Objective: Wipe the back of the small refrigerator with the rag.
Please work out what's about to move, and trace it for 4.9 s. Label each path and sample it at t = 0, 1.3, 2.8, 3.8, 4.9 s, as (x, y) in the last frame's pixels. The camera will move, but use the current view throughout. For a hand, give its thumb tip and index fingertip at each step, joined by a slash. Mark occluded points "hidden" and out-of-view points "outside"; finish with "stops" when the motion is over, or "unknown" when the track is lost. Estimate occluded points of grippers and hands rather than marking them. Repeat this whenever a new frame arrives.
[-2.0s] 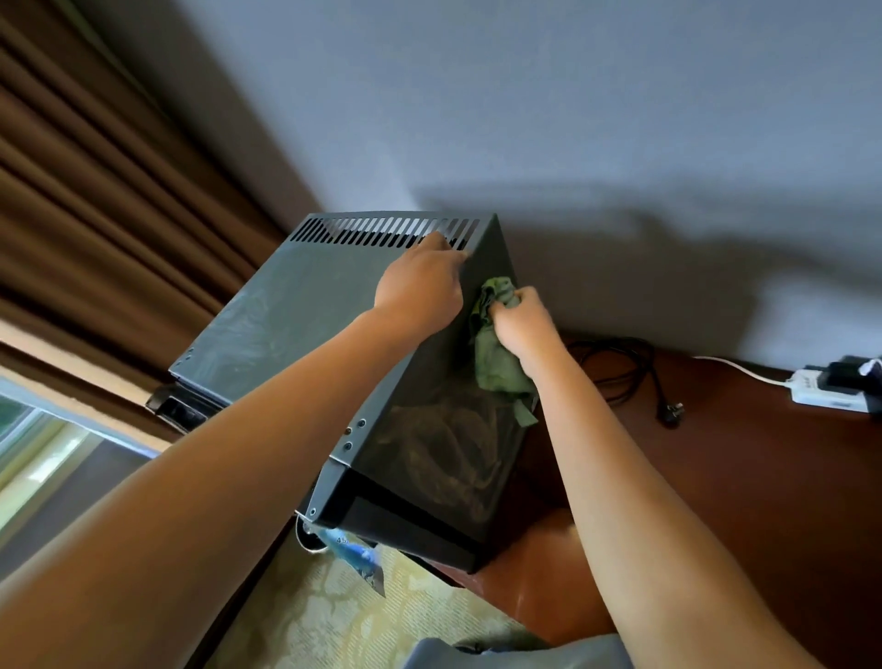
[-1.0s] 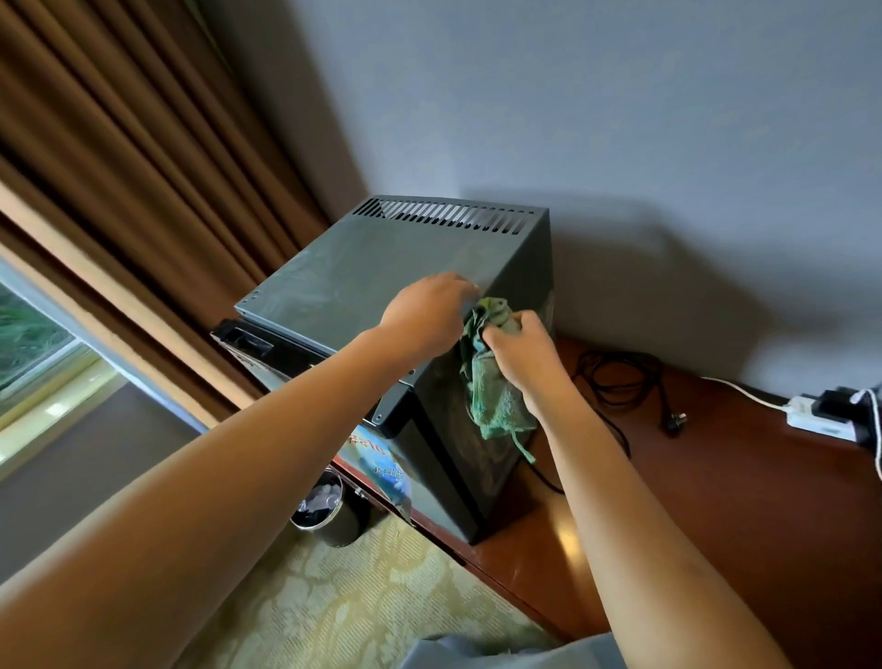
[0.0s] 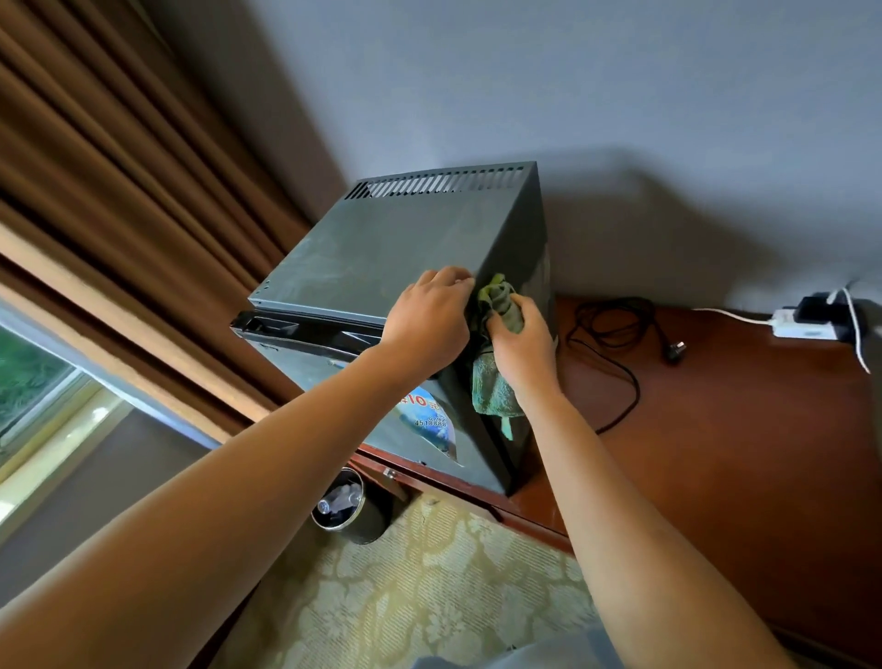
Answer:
green rag: (493, 352) (476, 357) (519, 328) (539, 334) (552, 314)
left hand: (455, 302)/(472, 274) (437, 287)/(471, 272) (512, 247)/(527, 241) (531, 314)/(531, 306) (550, 264)/(554, 247)
right hand: (492, 314)/(497, 304) (478, 311)/(489, 307) (517, 285)/(522, 290) (536, 303)/(538, 294) (545, 268)/(538, 272)

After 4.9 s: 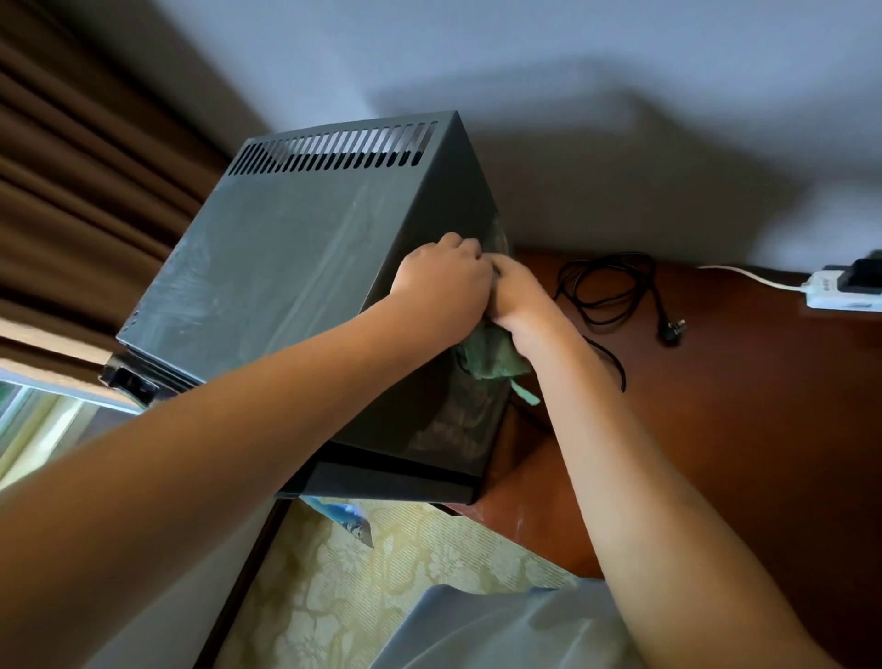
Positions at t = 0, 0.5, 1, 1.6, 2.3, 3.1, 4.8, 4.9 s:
green rag: (489, 338) (489, 323) (491, 308) (515, 325) (516, 305) (526, 315) (542, 360) (541, 336)
left hand: (477, 276)/(487, 245) (485, 262)/(495, 243) (496, 262)/(499, 248) (506, 291)/(506, 285) (509, 274)/(510, 254) (516, 293)/(515, 279) (531, 330)/(525, 330) (535, 306)/(528, 298)

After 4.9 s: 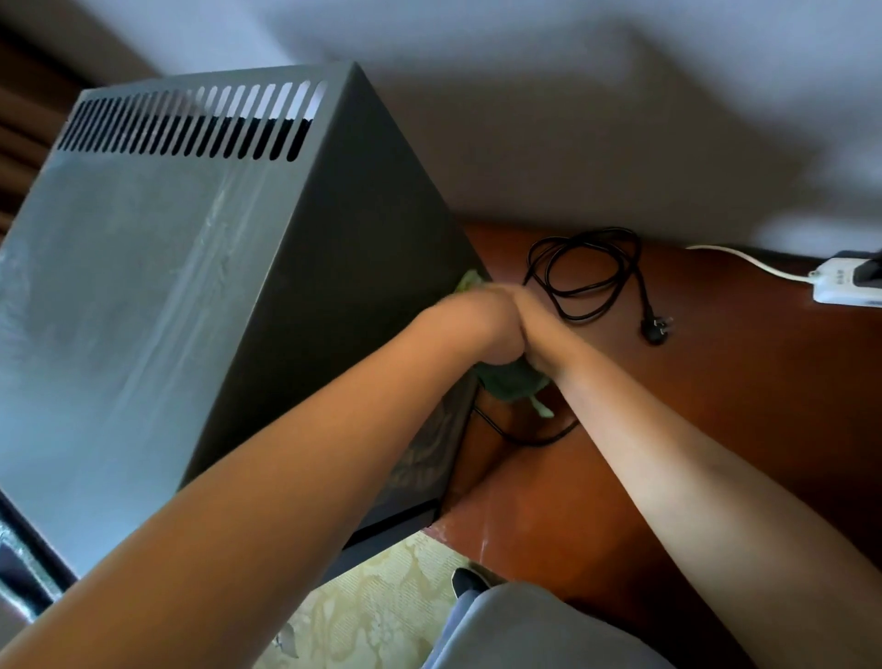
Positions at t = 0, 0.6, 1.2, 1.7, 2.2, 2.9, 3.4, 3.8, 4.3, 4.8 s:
green rag: (503, 359) (513, 350) (512, 358) (514, 338) (502, 368) (503, 330) (452, 414) (457, 413) (465, 393) (478, 386)
left hand: (495, 325)/(488, 307) (513, 340)/(505, 287) (514, 362)/(510, 310) (514, 341)/(508, 284) (499, 367)/(482, 302) (420, 351)/(422, 281) (434, 425)/(436, 353) (448, 420)/(445, 341) (458, 404)/(450, 328) (482, 393)/(463, 316)
right hand: (494, 295)/(484, 308) (510, 297)/(500, 306) (507, 308)/(496, 322) (509, 283)/(500, 298) (480, 305)/(466, 316) (431, 306)/(405, 272) (436, 368)/(424, 354) (444, 357)/(422, 349) (454, 345)/(430, 337) (464, 345)/(449, 323)

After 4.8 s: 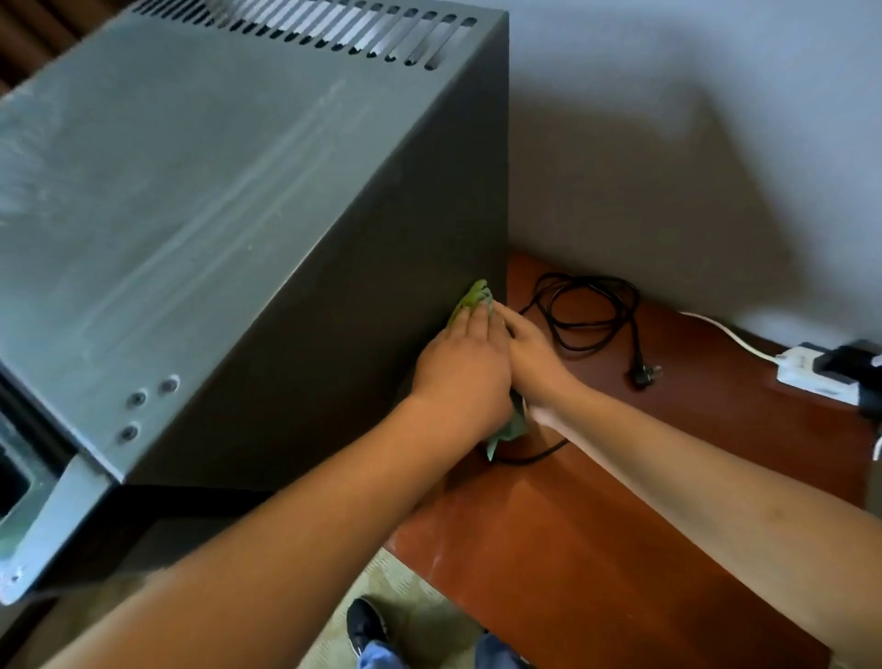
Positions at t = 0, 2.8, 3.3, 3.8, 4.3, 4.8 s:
green rag: (491, 372) (487, 405) (473, 406) (447, 423) (452, 467) (436, 492)
left hand: (499, 377)/(496, 299) (504, 410)/(496, 364) (485, 420)/(480, 344) (459, 456)/(441, 346) (458, 486)/(435, 392) (447, 502)/(431, 427)

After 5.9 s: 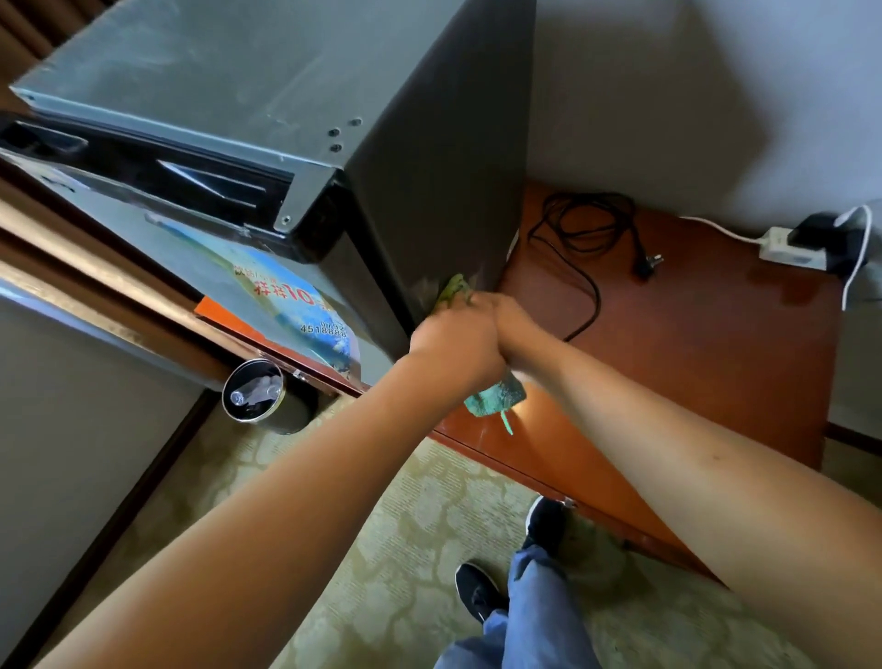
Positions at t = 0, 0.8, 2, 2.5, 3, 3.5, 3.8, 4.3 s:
green rag: (480, 355) (431, 355) (467, 406) (477, 381) (490, 339) (497, 328) (489, 378) (503, 345)
left hand: (489, 354)/(470, 298) (446, 386)/(436, 272) (474, 407)/(470, 362) (482, 383)/(478, 330) (494, 338)/(488, 272) (501, 319)/(497, 268) (497, 367)/(489, 323) (509, 343)/(502, 294)
right hand: (481, 311)/(467, 318) (432, 295)/(416, 312) (475, 361)/(467, 367) (476, 340)/(466, 338) (485, 297)/(476, 297) (498, 288)/(494, 286) (486, 331)/(474, 331) (499, 307)/(501, 308)

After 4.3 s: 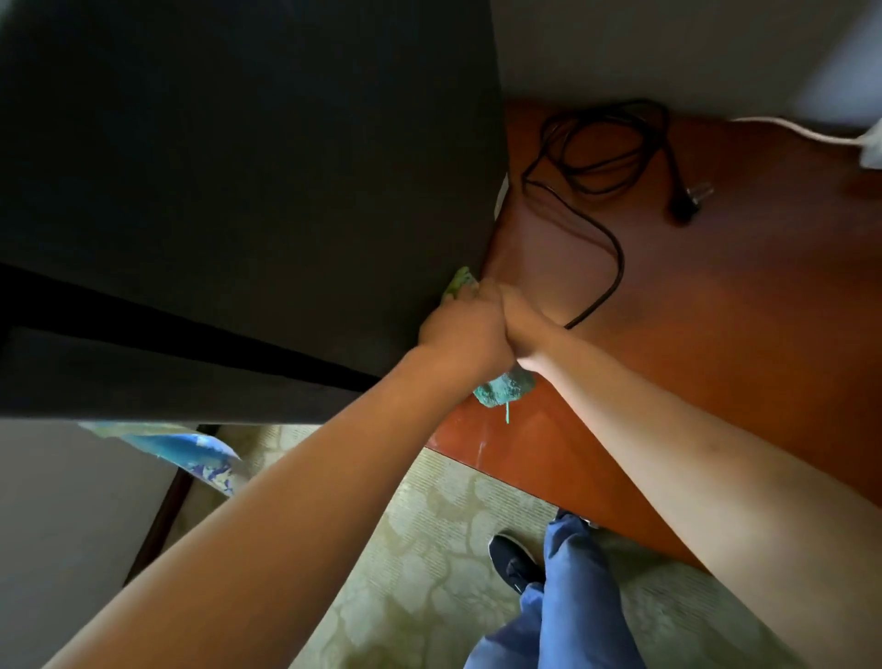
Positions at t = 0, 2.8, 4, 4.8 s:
green rag: (489, 348) (461, 407) (252, 392) hidden
left hand: (497, 345)/(484, 277) (478, 443)/(464, 362) (253, 493)/(159, 167) unknown
right hand: (481, 295)/(481, 300) (460, 370)/(456, 361) (244, 249)/(261, 216) unknown

